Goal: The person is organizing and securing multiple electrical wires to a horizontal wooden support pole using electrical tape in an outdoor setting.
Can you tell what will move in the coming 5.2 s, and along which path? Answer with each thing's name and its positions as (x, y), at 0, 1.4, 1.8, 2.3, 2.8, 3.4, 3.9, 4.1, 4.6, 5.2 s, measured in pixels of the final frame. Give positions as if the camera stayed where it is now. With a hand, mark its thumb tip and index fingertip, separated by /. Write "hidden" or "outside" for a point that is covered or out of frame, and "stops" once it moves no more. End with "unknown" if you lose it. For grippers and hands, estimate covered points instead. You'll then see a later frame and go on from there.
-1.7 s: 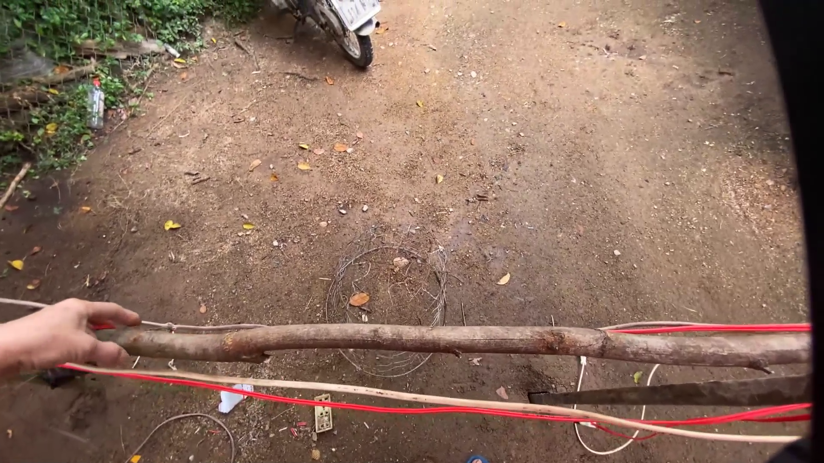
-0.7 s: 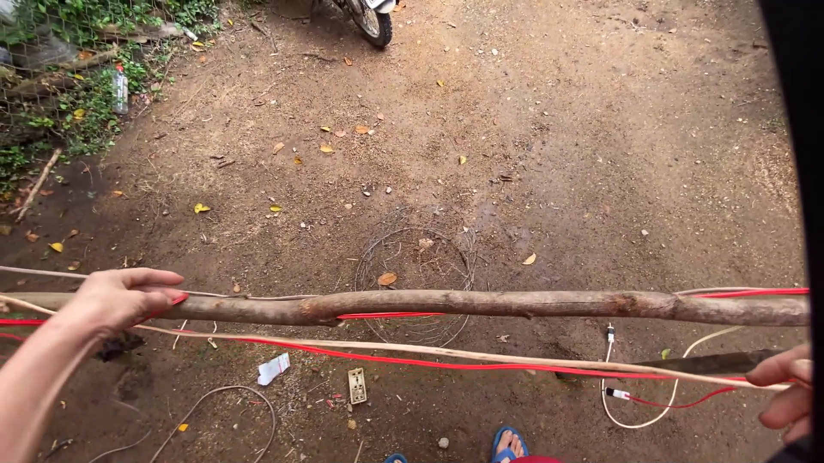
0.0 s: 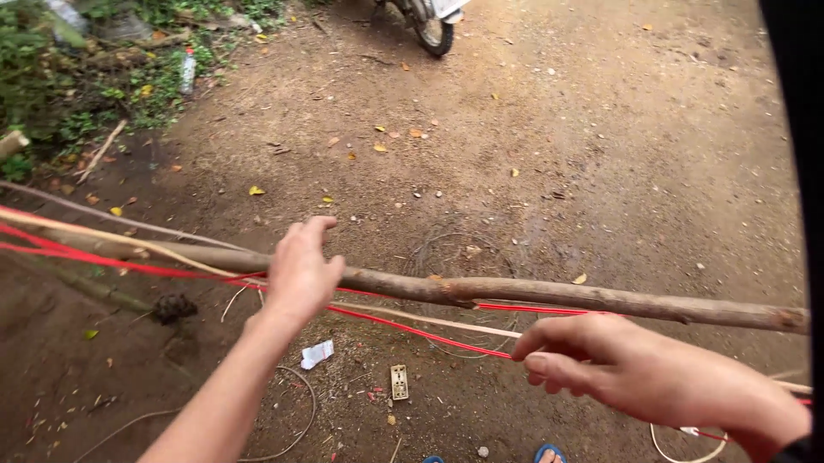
bunch of red and beige electrical wires: (412, 324) (285, 299) (326, 317) (320, 322) (398, 344) (359, 336) (364, 328) (364, 326) stops
left hand: (339, 260)/(334, 222) (318, 267)/(311, 224) (338, 320)/(339, 259) (342, 337)/(341, 272) (321, 271)/(344, 252) (323, 259)/(358, 244) (310, 262)/(323, 248) (319, 260)/(322, 261) (332, 261)/(324, 278) (306, 267)/(325, 264)
right hand: (528, 370)/(512, 376) (361, 270)/(353, 273) (366, 291)/(354, 279) (358, 268)/(351, 267) (374, 282)/(387, 282) (321, 280)/(329, 261) (318, 272)/(328, 265) (324, 262)/(336, 263) (336, 259)/(341, 267) (316, 267)/(322, 265)

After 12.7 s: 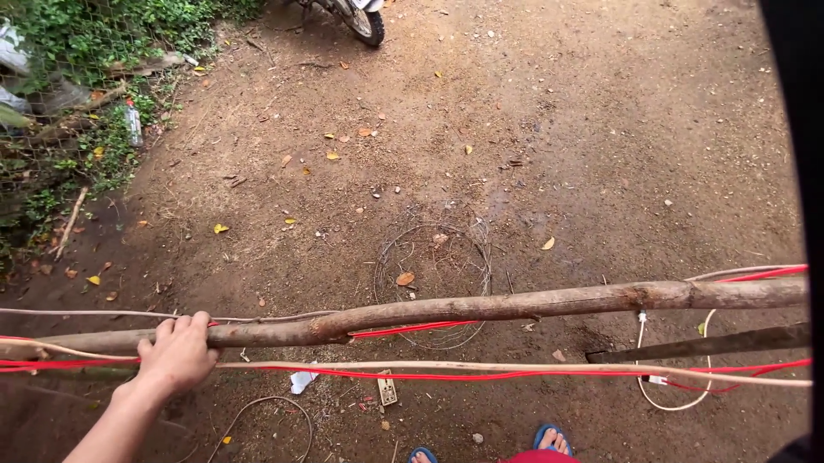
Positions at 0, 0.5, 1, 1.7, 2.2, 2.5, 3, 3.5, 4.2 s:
bunch of red and beige electrical wires: (412, 369) (398, 366) (401, 363) (335, 354) (337, 338) (327, 342) (348, 334) (357, 333) (361, 332)
left hand: (215, 350)/(206, 337) (218, 354)/(211, 331) (226, 350)/(216, 328) (267, 342)/(229, 318) (262, 348)/(230, 314) (261, 345)/(231, 316) (267, 358)/(249, 321) (284, 367)/(272, 313) (139, 346)/(125, 355)

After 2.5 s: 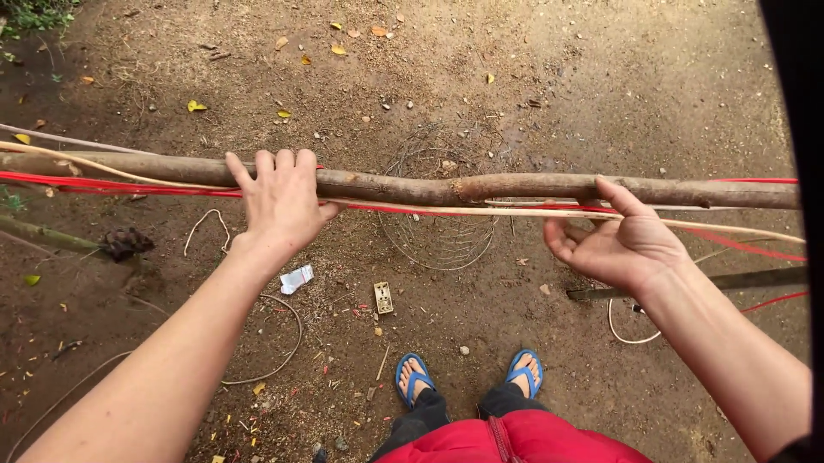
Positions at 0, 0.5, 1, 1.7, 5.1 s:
bunch of red and beige electrical wires: (438, 210) (454, 208) (464, 209) (472, 207) hidden
left hand: (343, 208)/(310, 169) (350, 223)/(329, 180) (375, 233)/(359, 175) (246, 162)/(223, 171) outside
right hand: (596, 176)/(592, 193) (605, 169)/(571, 189) (595, 173)/(560, 196) (595, 171)/(576, 173) outside

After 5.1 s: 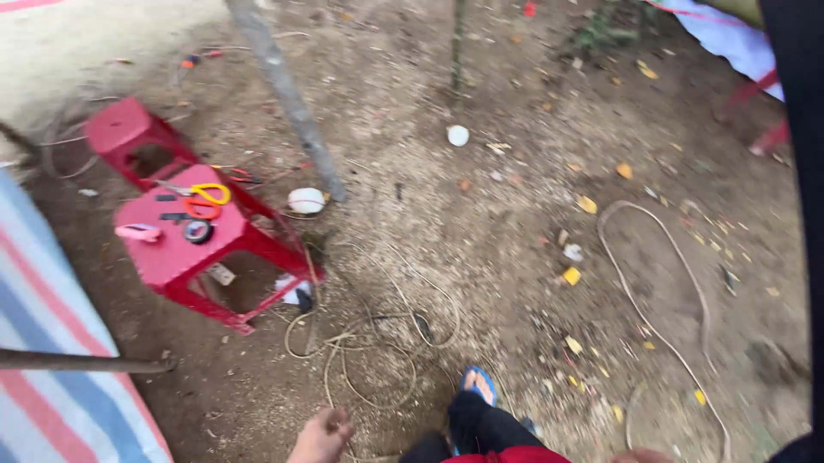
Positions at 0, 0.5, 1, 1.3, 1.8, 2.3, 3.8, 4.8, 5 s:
black electrical tape roll: (197, 231) (197, 231) (197, 231) (262, 182) (253, 162) (436, 190) (459, 182) (475, 163) (476, 164)
left hand: (353, 426)/(348, 421) (287, 297)/(288, 298) (276, 246)/(282, 239) (283, 249)/(288, 240) (302, 267)/(309, 271) (362, 168)/(400, 153) (365, 127)/(427, 92) (361, 91)/(418, 50) (364, 96)/(425, 54)
right hand: (602, 429)/(605, 434) (617, 398)/(609, 394) outside outside (391, 405)/(399, 402) (396, 211)/(414, 194) (351, 155)/(369, 141) (350, 125)/(365, 106) (352, 136)/(374, 115)

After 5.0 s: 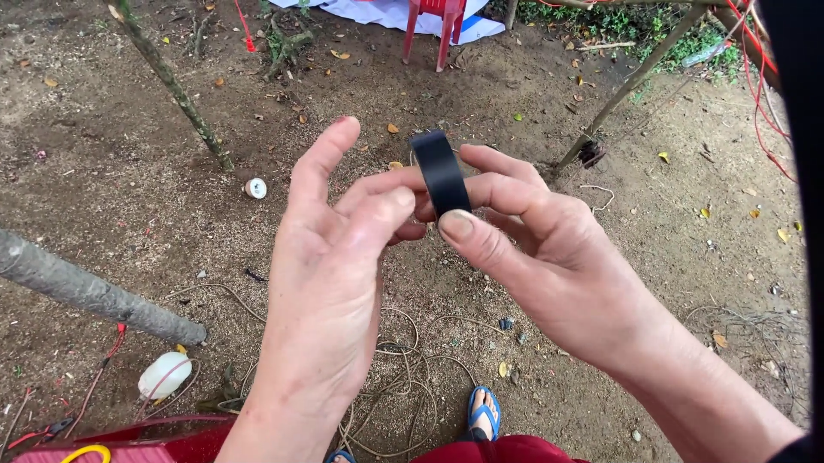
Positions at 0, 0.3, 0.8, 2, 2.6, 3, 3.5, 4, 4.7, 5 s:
black electrical tape roll: (440, 175) (447, 166) (456, 193) (442, 168) (393, 161) (419, 173) (434, 157) (415, 180) (467, 297) (456, 323)
left hand: (410, 193)/(357, 121) (441, 213)/(358, 109) (454, 262)/(387, 141) (446, 234)/(352, 100) (404, 208)/(316, 91) (432, 242)/(346, 88) (431, 225)/(325, 95) (420, 207)/(326, 117) (450, 311)/(414, 240) (448, 316)/(418, 289)
right hand: (452, 233)/(422, 203) (467, 215)/(429, 198) (486, 178)/(444, 186) (456, 184)/(414, 163) (442, 226)/(412, 161) (452, 208)/(415, 164) (452, 201)/(422, 165) (433, 247)/(405, 210) (474, 306)/(469, 306) (461, 342)/(454, 331)

